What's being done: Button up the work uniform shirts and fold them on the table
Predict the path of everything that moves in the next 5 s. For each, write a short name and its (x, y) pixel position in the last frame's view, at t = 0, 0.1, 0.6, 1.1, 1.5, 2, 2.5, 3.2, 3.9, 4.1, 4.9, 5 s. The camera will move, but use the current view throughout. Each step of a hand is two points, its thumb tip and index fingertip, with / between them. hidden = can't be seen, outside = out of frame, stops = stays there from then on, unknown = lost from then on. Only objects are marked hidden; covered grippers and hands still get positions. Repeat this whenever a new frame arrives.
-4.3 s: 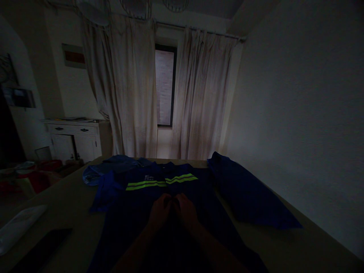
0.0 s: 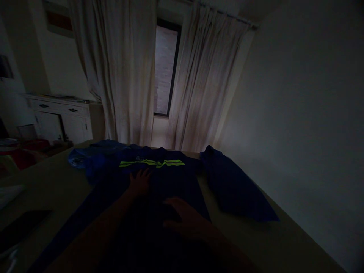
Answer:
navy work shirt with neon yellow stripes: (152, 196) (152, 196) (150, 200) stops
left hand: (146, 182)/(153, 173) (146, 182)/(153, 175) (147, 213)/(153, 207) (150, 253)/(152, 243) (151, 225)/(152, 224) (149, 223)/(152, 226) (152, 221)/(154, 222) (151, 224)/(153, 222) (151, 224)/(160, 217) (152, 224)/(160, 217) (150, 226)/(161, 216) (150, 225)/(158, 218)
right hand: (165, 226)/(164, 203) (165, 251)/(162, 217) (139, 253)/(144, 226) (172, 218)/(167, 216) (163, 224)/(157, 223) (158, 226)/(157, 218) (157, 224)/(156, 220) stops

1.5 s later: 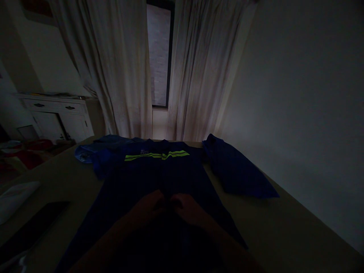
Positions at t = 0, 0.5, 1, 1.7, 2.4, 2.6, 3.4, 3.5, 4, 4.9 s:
left hand: (162, 208)/(164, 207) (160, 206)/(163, 208) (163, 205)/(165, 205) (162, 207)/(164, 205) (163, 207)/(170, 201) (163, 206)/(170, 200) (161, 209)/(171, 200) (162, 207)/(169, 202) (164, 201)/(168, 203) (162, 208)/(164, 196)

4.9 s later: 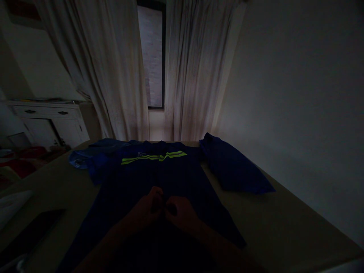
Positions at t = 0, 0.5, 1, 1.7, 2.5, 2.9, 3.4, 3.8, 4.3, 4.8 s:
left hand: (160, 210)/(162, 197) (160, 207)/(162, 204) (161, 205)/(165, 205) (162, 205)/(162, 203) (161, 205)/(163, 205) (161, 209)/(162, 211) (161, 211)/(161, 211) (160, 211)/(161, 209) (161, 204)/(163, 205) (153, 189)/(161, 183)
right hand: (166, 210)/(165, 208) (166, 207)/(166, 208) (165, 208)/(166, 207) (166, 210)/(164, 208) (165, 206)/(165, 205) (167, 204)/(165, 207) (165, 208)/(165, 207) (164, 205)/(165, 206) (164, 194)/(160, 189) (154, 192)/(163, 186)

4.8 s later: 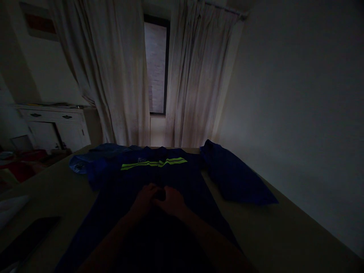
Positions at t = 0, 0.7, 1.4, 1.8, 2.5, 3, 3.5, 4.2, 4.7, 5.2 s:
left hand: (153, 197)/(160, 190) (158, 195)/(159, 195) (158, 194)/(161, 194) (157, 195)/(160, 196) (157, 194)/(160, 194) (157, 193)/(159, 193) (159, 192)/(161, 194) (159, 191)/(161, 194) (161, 192)/(160, 195) (157, 195)/(157, 197)
right hand: (154, 200)/(162, 194) (163, 193)/(161, 192) (162, 194)/(163, 193) (163, 195)/(162, 195) (163, 195)/(161, 194) (162, 194)/(161, 194) (164, 194)/(163, 194) (164, 194)/(161, 193) (162, 193)/(162, 194) (163, 197)/(161, 196)

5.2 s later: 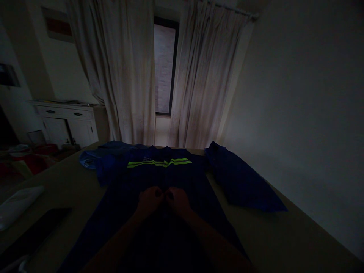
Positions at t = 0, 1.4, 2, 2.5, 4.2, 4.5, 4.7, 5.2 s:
navy work shirt with neon yellow stripes: (163, 196) (163, 196) (163, 197) (162, 196) (163, 207) stops
right hand: (167, 196)/(165, 195) (168, 193)/(166, 192) (167, 195)/(166, 194) (167, 190)/(168, 191) outside (167, 209)/(167, 200) (167, 193)/(166, 188) (164, 193)/(166, 192)

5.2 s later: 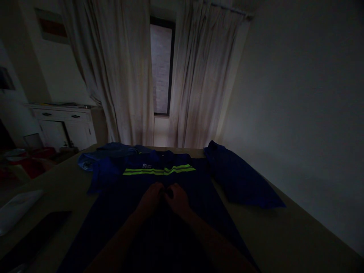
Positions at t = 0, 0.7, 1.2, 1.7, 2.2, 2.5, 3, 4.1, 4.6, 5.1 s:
left hand: (160, 192)/(164, 192) (162, 189)/(165, 191) (162, 189)/(164, 188) (162, 191)/(164, 194) (162, 192)/(164, 193) (163, 190)/(165, 193) (163, 192)/(165, 192) (155, 198)/(163, 190) (160, 190)/(164, 184) (166, 174)/(163, 172)
right hand: (164, 193)/(166, 191) (167, 192)/(165, 191) (167, 191)/(166, 190) (168, 188)/(166, 187) (168, 192)/(165, 191) (167, 191)/(165, 190) (168, 190)/(167, 190) (162, 193)/(159, 189) outside unknown

